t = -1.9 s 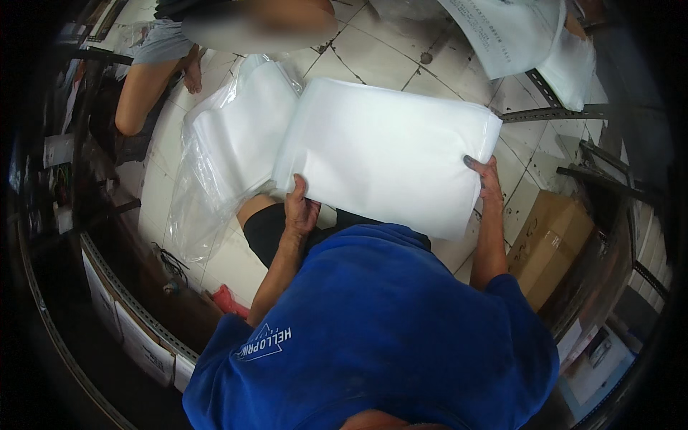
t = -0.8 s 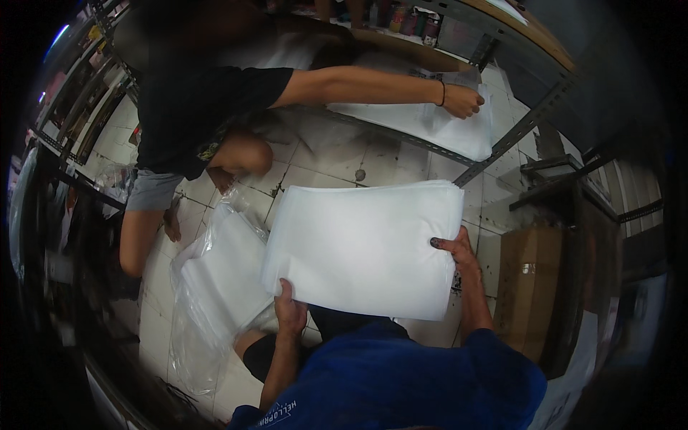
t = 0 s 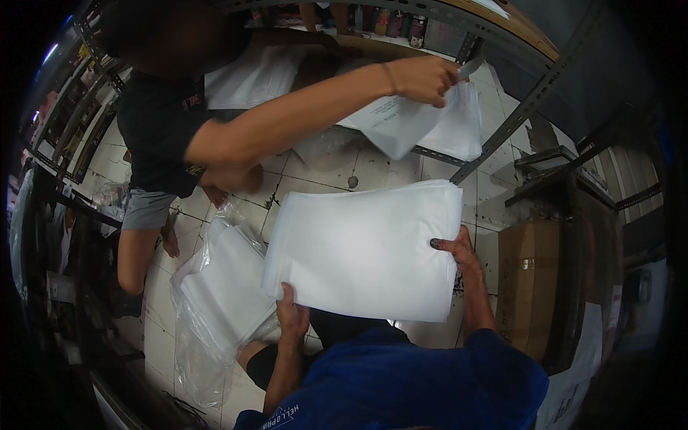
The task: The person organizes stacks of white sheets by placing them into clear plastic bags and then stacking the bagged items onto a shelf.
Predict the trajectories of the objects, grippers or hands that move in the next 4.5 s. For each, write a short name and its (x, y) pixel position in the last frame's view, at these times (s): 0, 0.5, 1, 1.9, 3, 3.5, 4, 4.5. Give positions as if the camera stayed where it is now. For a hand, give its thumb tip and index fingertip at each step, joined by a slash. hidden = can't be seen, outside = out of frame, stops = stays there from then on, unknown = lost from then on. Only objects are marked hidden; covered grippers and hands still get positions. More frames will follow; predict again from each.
thick stack of white sheets: (363, 252) (363, 208) (376, 86) (400, 97) (381, 108) stops
left hand: (283, 282)/(291, 271) (269, 248)/(277, 234) (293, 90)/(301, 89) (243, 332)/(230, 329) (246, 323)/(228, 332) (230, 328)/(228, 326) (229, 346)/(225, 343) (230, 341)/(225, 343)
right hand: (435, 244)/(433, 228) (444, 190)/(444, 168) (451, 69)/(448, 66) (441, 79)/(454, 63) (271, 283)/(287, 260) (269, 289)/(286, 265) (269, 289)/(280, 261) (273, 297)/(274, 270)

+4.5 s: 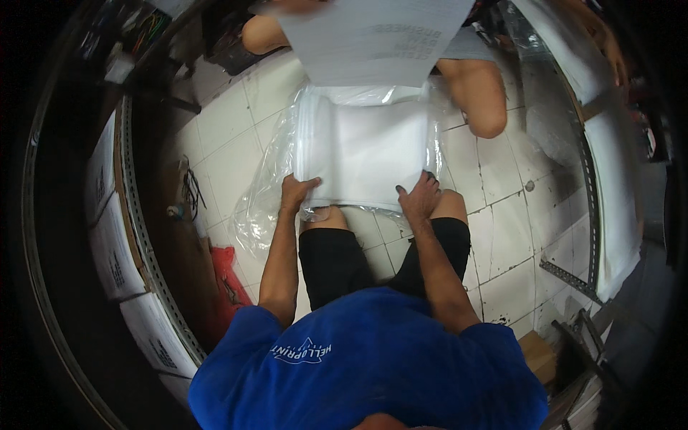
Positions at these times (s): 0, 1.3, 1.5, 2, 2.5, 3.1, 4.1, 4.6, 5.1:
thick stack of white sheets: (363, 153) (369, 151) (369, 149) (372, 145) (376, 147) (376, 146) (447, 169) (481, 234) (554, 261)
left hand: (319, 181)/(308, 175) (342, 173)/(318, 155) (340, 170)/(319, 157) (349, 165)/(334, 155) (361, 177)/(347, 162) (373, 182)/(357, 161) (360, 190)/(398, 183) (389, 191)/(402, 194) (463, 203)/(470, 205)
right hand: (401, 189)/(426, 172) (332, 146)/(350, 148) (336, 148)/(348, 147) (348, 152)/(352, 147) (363, 161)/(372, 151) (361, 154)/(372, 152) (527, 237)/(519, 228) (520, 270)/(518, 264) (569, 327)/(577, 310)

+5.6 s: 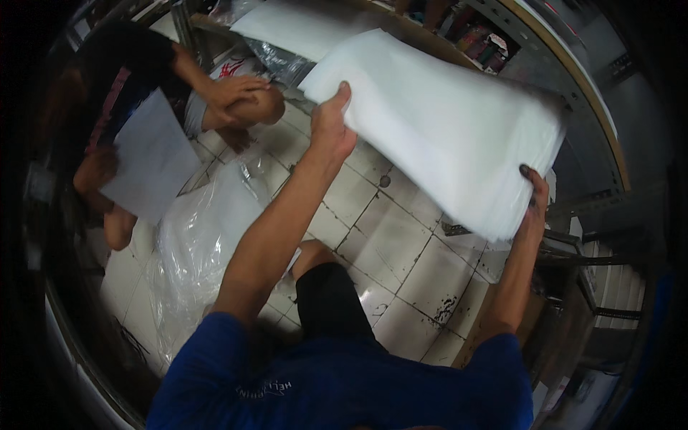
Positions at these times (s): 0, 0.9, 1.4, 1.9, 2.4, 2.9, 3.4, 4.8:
thick stack of white sheets: (441, 134) (457, 114) (476, 141) stops
thin bunch of white sheets: (244, 220) (244, 220) (247, 222) (280, 185) (286, 210) (334, 162) (447, 106) (456, 124)
left hand: (346, 84)/(351, 78) (245, 221)/(227, 220) (258, 240)/(253, 240) (247, 233)/(244, 212) (238, 225)/(227, 209) (252, 213)/(255, 211) (251, 252)/(247, 241) (203, 298)/(188, 291)
right hand: (528, 169)/(523, 158) (504, 124)/(527, 118) (269, 281)/(256, 235) (320, 209)/(282, 216) (304, 231)/(283, 220) (431, 148)/(433, 130) (511, 121)/(513, 115) (284, 202)/(286, 200)

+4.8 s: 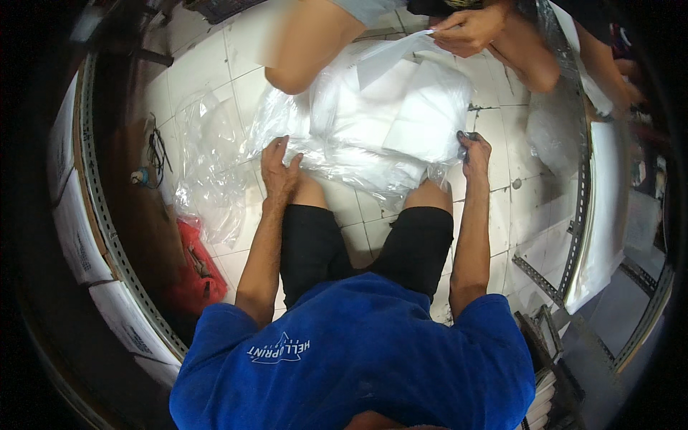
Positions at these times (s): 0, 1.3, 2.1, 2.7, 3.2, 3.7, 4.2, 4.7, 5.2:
small bagged pack of white sheets: (428, 116) (489, 208) (501, 231) (497, 235) hidden hidden hidden hidden hidden
bagged pack of white sheets: (339, 124) (339, 124) (339, 124) (366, 126) (477, 209) (496, 240) (491, 233) stops
flat bagged pack of white sheets: hidden hidden hidden hidden (337, 127) (348, 125) (334, 114) (325, 121) (345, 115)
left hand: (299, 156)/(286, 137) (250, 158)/(218, 156) (325, 181)/(314, 160) (353, 160)/(351, 172) (440, 198)/(442, 196) (384, 160)/(384, 167) (371, 152)/(379, 157) (344, 127)/(335, 125) unknown
right hand: (458, 135)/(461, 135) (507, 273)/(508, 273) (469, 207)/(484, 200) (422, 161)/(422, 160) (499, 276)/(507, 263) (473, 299)/(471, 295) (445, 273)/(449, 270) (446, 227)/(450, 224) (443, 225)/(447, 224)

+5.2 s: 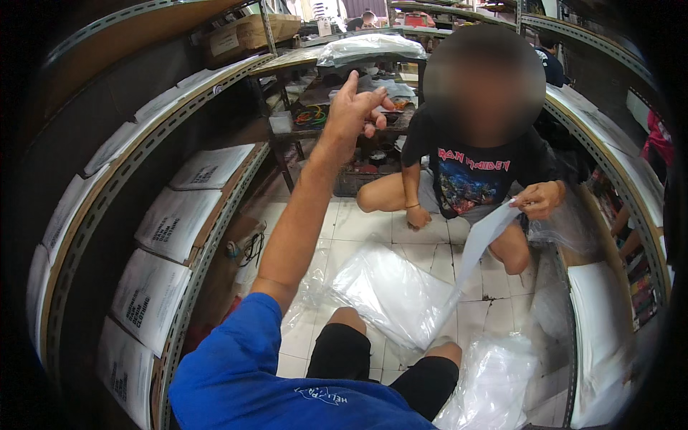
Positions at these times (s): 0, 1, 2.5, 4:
left hand: (381, 88)/(355, 77) (371, 381)/(442, 353) (381, 310)/(385, 290) (344, 328)/(346, 315)
right hand: (447, 394)/(452, 396) (446, 423)/(448, 426) outside (596, 327)/(606, 332)

